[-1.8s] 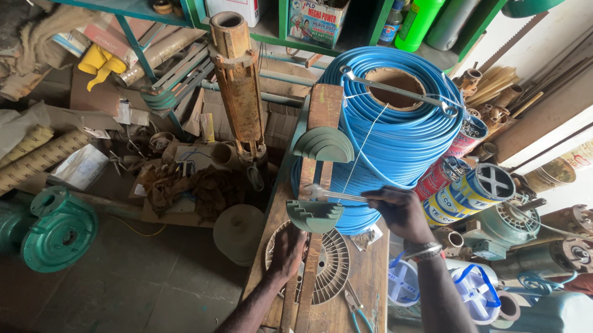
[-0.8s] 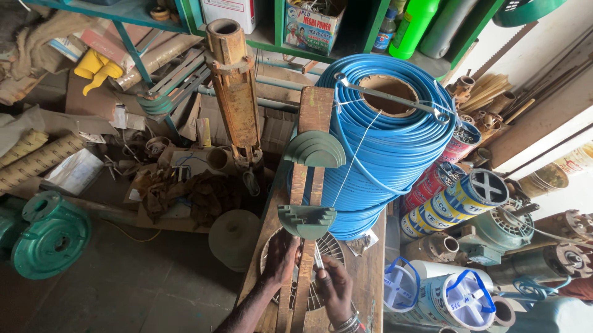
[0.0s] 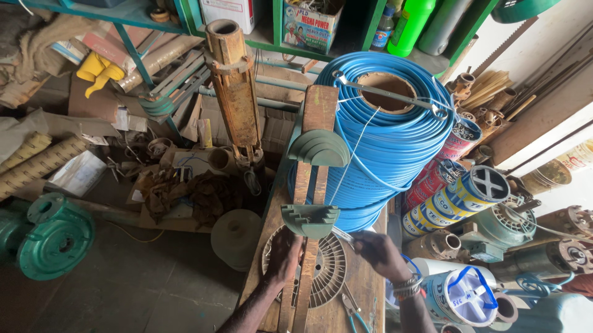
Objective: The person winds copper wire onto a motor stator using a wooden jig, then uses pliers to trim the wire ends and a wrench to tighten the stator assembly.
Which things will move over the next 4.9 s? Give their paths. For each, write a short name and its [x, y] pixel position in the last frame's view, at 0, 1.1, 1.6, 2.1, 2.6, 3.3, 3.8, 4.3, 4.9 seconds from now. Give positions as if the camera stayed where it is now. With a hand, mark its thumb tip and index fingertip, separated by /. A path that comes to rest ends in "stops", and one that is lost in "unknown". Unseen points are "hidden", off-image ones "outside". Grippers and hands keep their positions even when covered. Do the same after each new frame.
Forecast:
wooden winding jig with green stepped formers: [309, 217] [307, 214] [308, 215] [298, 211] [299, 215] [304, 218] [304, 216] [298, 214] [302, 218]
silver combination wrench: [347, 238] [319, 241] [314, 245] [349, 247] [336, 261] [343, 245] [324, 252] [317, 250] [342, 239]
left hand: [295, 227]/[301, 244] [259, 229]/[295, 232] [259, 232]/[292, 232] [283, 230]/[286, 239] [280, 227]/[292, 236] [286, 229]/[298, 237] [290, 226]/[298, 243] stops
right hand: [359, 247]/[354, 241] [338, 247]/[338, 247] [334, 250]/[333, 250] [361, 257]/[356, 263] [346, 271]/[345, 274] [370, 243]/[367, 241] [329, 263]/[326, 262] [321, 260]/[318, 260] [358, 243]/[355, 237]

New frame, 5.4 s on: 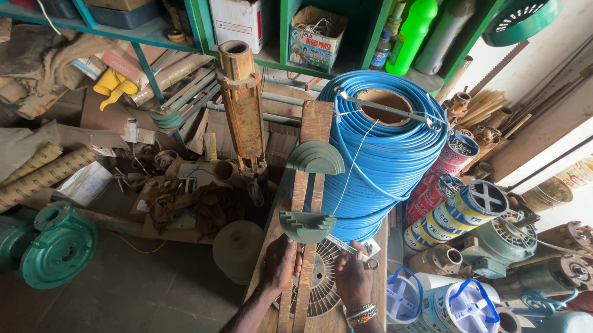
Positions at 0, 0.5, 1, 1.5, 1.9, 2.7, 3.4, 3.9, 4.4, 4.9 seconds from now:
silver combination wrench: [346, 247] [346, 244] [349, 246] [334, 254] [357, 232] [360, 230] [333, 261] [339, 249] [351, 240] [331, 260]
right hand: [360, 253]/[354, 244] [352, 243]/[337, 235] [358, 246]/[344, 239] [342, 250]/[330, 249] [366, 227]/[347, 224] [348, 233]/[354, 225] [339, 253]/[313, 239] [346, 243]/[329, 233] [361, 239]/[345, 229] [341, 258]/[328, 244]

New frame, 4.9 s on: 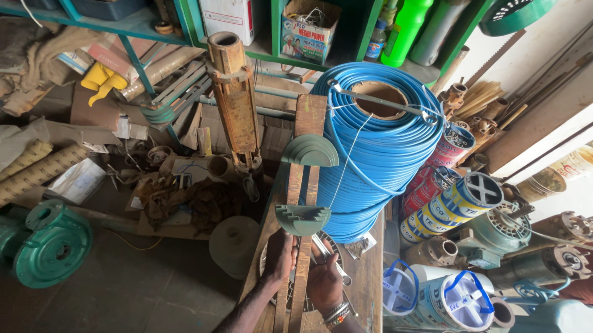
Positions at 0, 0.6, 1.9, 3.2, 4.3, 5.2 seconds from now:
silver combination wrench: [327, 255] [350, 234] [379, 209] [336, 247] [330, 257] [356, 232]
right hand: [337, 253]/[324, 239] [333, 235]/[337, 222] [393, 210]/[375, 203] [342, 243]/[328, 232] [336, 248]/[310, 237] [347, 233]/[353, 223]

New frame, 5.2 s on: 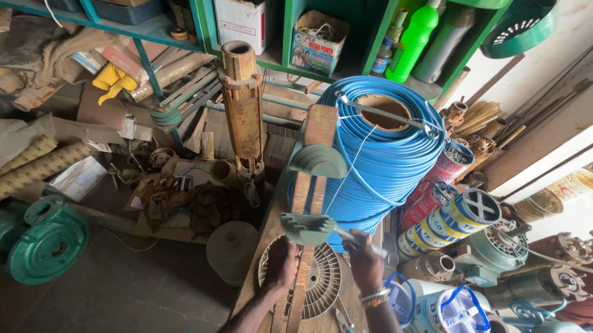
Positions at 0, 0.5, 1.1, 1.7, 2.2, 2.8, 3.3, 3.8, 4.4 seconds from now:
wooden winding jig with green stepped formers: [307, 227] [304, 227] [299, 229] [302, 228] [305, 226] [314, 229] [312, 225] [304, 221] [319, 229]
silver combination wrench: [356, 241] [329, 264] [323, 273] [324, 274] [323, 271] [335, 266] [351, 252] [362, 279] [322, 261]
left hand: [289, 236]/[295, 254] [288, 233]/[294, 252] [283, 237]/[288, 258] [286, 237]/[292, 255] [288, 234]/[295, 255] [297, 237]/[307, 241] [293, 232]/[300, 251] [272, 227]/[294, 243] [261, 237]/[297, 250]
right hand: [346, 242]/[352, 233] [340, 259]/[325, 246] [325, 268]/[312, 251] [325, 263]/[310, 245] [332, 265]/[322, 246] [341, 259]/[326, 245] [346, 258]/[348, 250] [354, 307]/[350, 291] [345, 283]/[331, 274]

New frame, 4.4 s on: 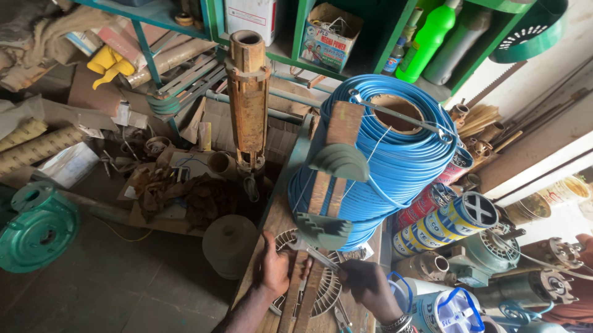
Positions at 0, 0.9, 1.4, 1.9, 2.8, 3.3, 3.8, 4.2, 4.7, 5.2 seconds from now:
silver combination wrench: [327, 262] [339, 260] [351, 277] [337, 271] hidden hidden hidden hidden hidden [342, 272]
left hand: [264, 234]/[300, 249] [264, 237]/[306, 254] [281, 236]/[308, 252] [301, 233]/[313, 241] [298, 236]/[302, 253] [300, 236]/[304, 253] [295, 232]/[307, 251] [301, 233]/[306, 252] stops
right hand: [350, 284]/[336, 276] [351, 276]/[342, 274] [361, 288]/[355, 288] [323, 275]/[318, 278] [307, 270]/[299, 274] [311, 272]/[303, 269] [317, 272]/[307, 269] [316, 274]/[308, 270] [320, 271]/[310, 271] [330, 267]/[325, 275]

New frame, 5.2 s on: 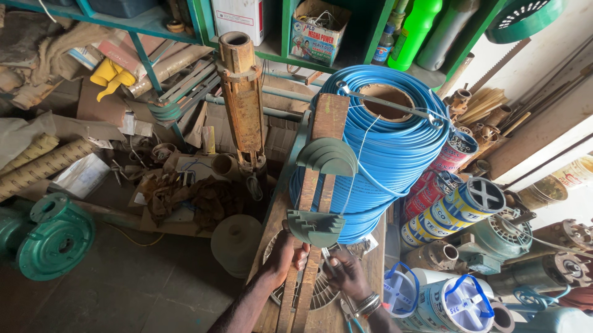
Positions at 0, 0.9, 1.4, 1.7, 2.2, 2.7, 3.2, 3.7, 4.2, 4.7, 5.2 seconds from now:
wooden winding jig with green stepped formers: [315, 226] [303, 228] [289, 228] [279, 233] [272, 233] [325, 215] [337, 186] [349, 174] [348, 171] [350, 171] [360, 179]
silver combination wrench: [328, 260] [337, 259] [366, 273] [359, 281] [356, 289] stops
thin dark metal rod tool: hidden hidden hidden hidden hidden [378, 279] [400, 269] [416, 168] [399, 166] [426, 192] [415, 173]
left hand: [297, 226]/[303, 249] [280, 225]/[296, 245] [268, 229]/[283, 252] [253, 233]/[279, 250] [245, 239]/[269, 246] [313, 231]/[323, 234] [318, 210]/[326, 196] [332, 208]/[321, 174] [333, 207]/[322, 175] [334, 207]/[324, 177] [343, 210]/[331, 178]
right hand: [331, 259]/[327, 268] [341, 273]/[339, 275] [361, 284]/[365, 288] [350, 291]/[353, 290] [338, 297]/[341, 289] [382, 278]/[378, 265] [393, 269]/[386, 261] [397, 178]/[392, 174] [382, 179]/[378, 173] [426, 193]/[426, 171] [402, 177]/[430, 159]

